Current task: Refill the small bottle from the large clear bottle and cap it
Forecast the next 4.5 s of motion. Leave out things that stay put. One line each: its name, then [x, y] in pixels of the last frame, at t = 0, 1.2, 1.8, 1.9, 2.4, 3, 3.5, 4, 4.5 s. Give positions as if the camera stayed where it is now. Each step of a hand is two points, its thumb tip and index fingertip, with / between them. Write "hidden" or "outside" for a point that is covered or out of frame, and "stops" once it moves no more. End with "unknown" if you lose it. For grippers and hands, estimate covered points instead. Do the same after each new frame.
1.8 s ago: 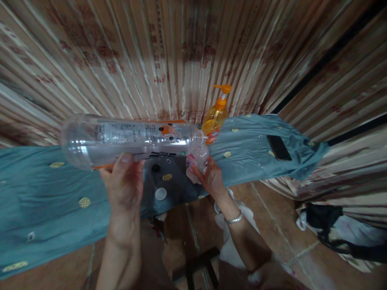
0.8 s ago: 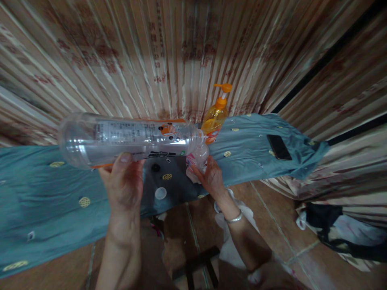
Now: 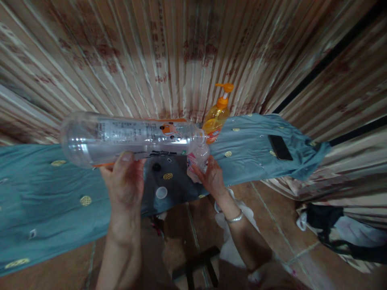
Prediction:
left hand: [136, 150]/[120, 138] [135, 151]/[123, 145] [136, 151]/[116, 132] [137, 151]/[116, 130] [139, 152]/[112, 128] [138, 152]/[108, 125] [140, 152]/[113, 127] [141, 151]/[111, 125] [142, 151]/[108, 124]

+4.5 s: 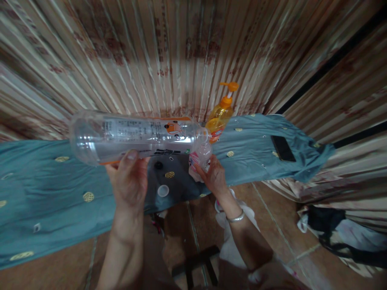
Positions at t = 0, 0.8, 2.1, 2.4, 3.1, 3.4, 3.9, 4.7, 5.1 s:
left hand: [146, 149]/[113, 121] [144, 149]/[115, 124] [146, 150]/[112, 122] [146, 151]/[110, 120] [146, 148]/[116, 122] [145, 148]/[119, 125] [144, 148]/[118, 125] stops

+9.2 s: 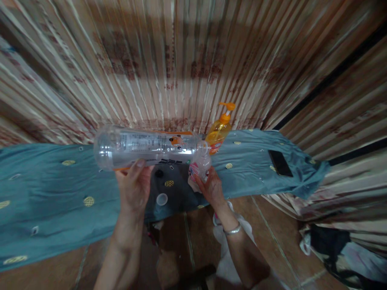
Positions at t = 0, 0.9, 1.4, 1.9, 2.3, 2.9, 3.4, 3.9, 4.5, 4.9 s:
left hand: [150, 157]/[132, 141] [151, 158]/[133, 140] [151, 156]/[134, 142] [149, 157]/[137, 149] [151, 156]/[137, 145] [151, 156]/[134, 143] [149, 157]/[135, 147] [150, 158]/[132, 141] [147, 157]/[134, 149] [145, 157]/[133, 154]

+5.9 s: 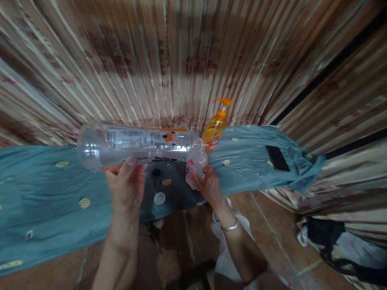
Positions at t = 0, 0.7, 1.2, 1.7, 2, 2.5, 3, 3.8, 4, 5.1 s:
left hand: [140, 155]/[127, 155] [138, 155]/[125, 150] [138, 155]/[125, 148] [140, 155]/[122, 146] [141, 156]/[119, 141] [140, 157]/[112, 135] [141, 157]/[112, 134] [143, 156]/[112, 132] [142, 156]/[114, 133] [142, 156]/[118, 135]

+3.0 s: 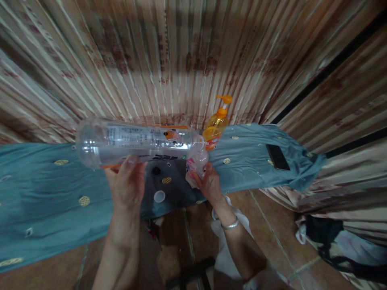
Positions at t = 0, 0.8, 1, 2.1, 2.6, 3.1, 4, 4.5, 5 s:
left hand: [141, 155]/[111, 131] [142, 153]/[111, 130] [142, 154]/[113, 130] [142, 153]/[117, 132] [140, 154]/[116, 135] [140, 153]/[119, 138] [139, 153]/[124, 147] stops

